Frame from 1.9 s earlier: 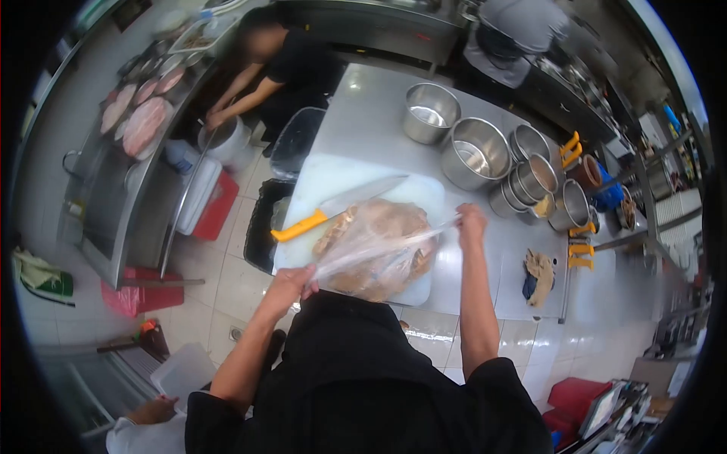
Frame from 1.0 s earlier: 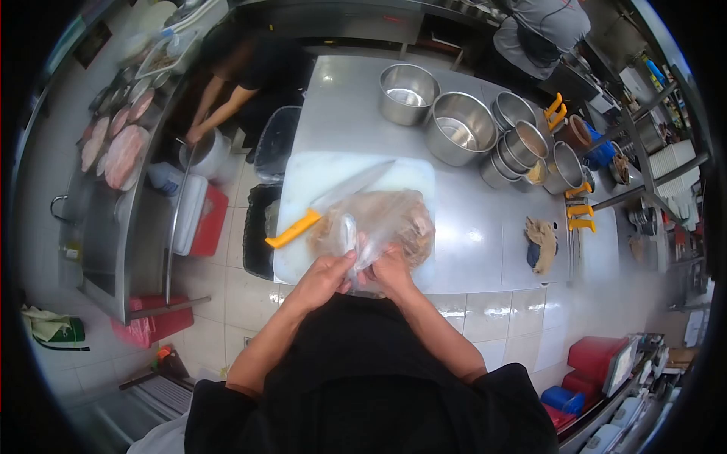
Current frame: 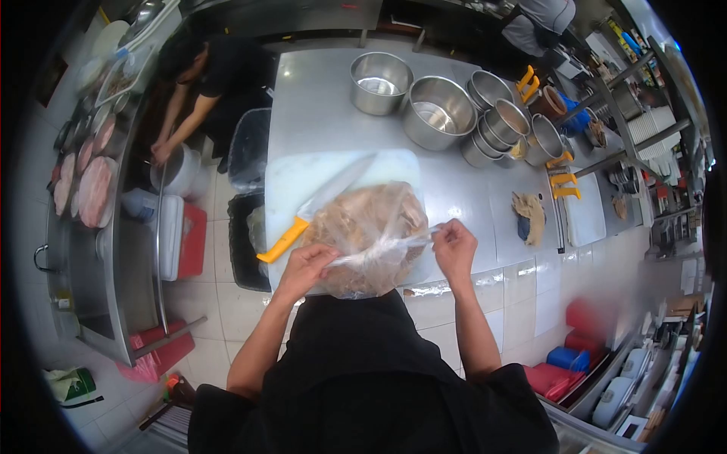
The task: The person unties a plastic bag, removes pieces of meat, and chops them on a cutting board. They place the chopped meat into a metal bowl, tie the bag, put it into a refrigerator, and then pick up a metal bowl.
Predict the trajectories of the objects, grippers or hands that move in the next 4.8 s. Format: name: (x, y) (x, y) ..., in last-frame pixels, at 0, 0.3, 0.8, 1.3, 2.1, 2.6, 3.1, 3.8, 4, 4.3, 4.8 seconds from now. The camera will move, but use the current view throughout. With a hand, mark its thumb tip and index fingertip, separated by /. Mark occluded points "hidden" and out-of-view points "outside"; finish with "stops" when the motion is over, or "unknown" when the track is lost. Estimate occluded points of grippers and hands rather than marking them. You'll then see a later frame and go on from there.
clear plastic bag of meat: (366, 238) (361, 238) (364, 235) (367, 236) (365, 243) (368, 240) (364, 244) (370, 240) (362, 247) (371, 255) (261, 362)
left hand: (335, 251)/(340, 254) (336, 260)/(327, 248) (340, 262)/(321, 235) (295, 269)/(286, 249) (376, 222)/(377, 228) (358, 208)/(362, 216) (362, 226)/(362, 222) (369, 250)/(358, 255) (366, 293)/(358, 278) (308, 361)/(297, 353) outside
right hand: (435, 227)/(438, 232) (416, 213)/(416, 192) (409, 207)/(408, 191) (449, 163)/(441, 159) (379, 176)/(385, 174) (392, 221)/(385, 200) (372, 222)/(372, 218) (379, 219)/(366, 214) (381, 252)/(371, 229) (389, 261)/(391, 246) (255, 361)/(260, 349)

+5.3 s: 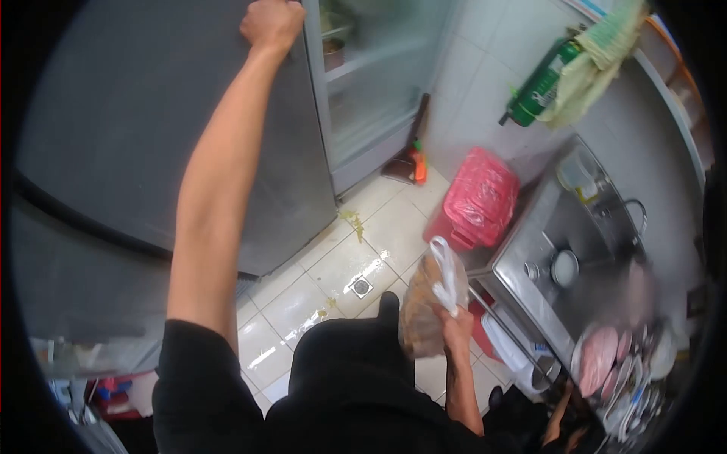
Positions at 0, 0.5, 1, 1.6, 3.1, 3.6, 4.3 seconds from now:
clear plastic bag of meat: (434, 301) (405, 246) (346, 260) hidden hidden hidden hidden
grey refrigerator door: (159, 131) (198, 272) (172, 383) (154, 425) (130, 280) stops
left hand: (292, 4)/(272, 3) (225, 350)/(203, 373) unknown
right hand: (437, 304)/(440, 302) (402, 242)/(401, 245) (340, 248)/(340, 252) (310, 275)/(308, 279) (246, 375)/(251, 369) (261, 448)/(262, 445) outside

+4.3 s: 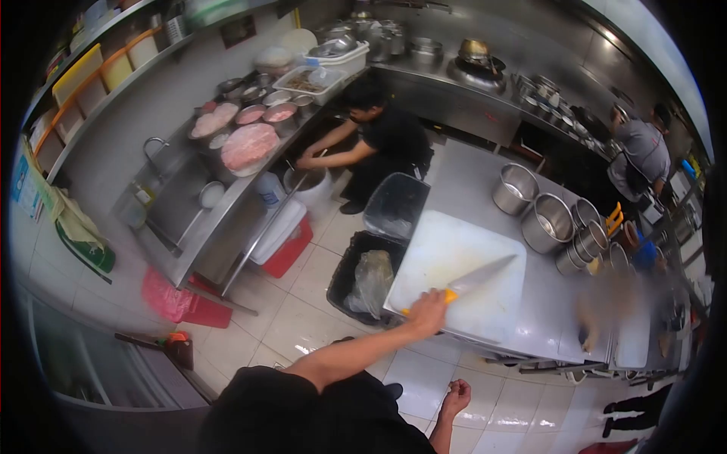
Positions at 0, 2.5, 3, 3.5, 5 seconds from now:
yellow-handled chef's knife: (463, 285) hidden (485, 284) stops
shallow round metal bowl: (333, 48) hidden (277, 107) (327, 216) (580, 449)

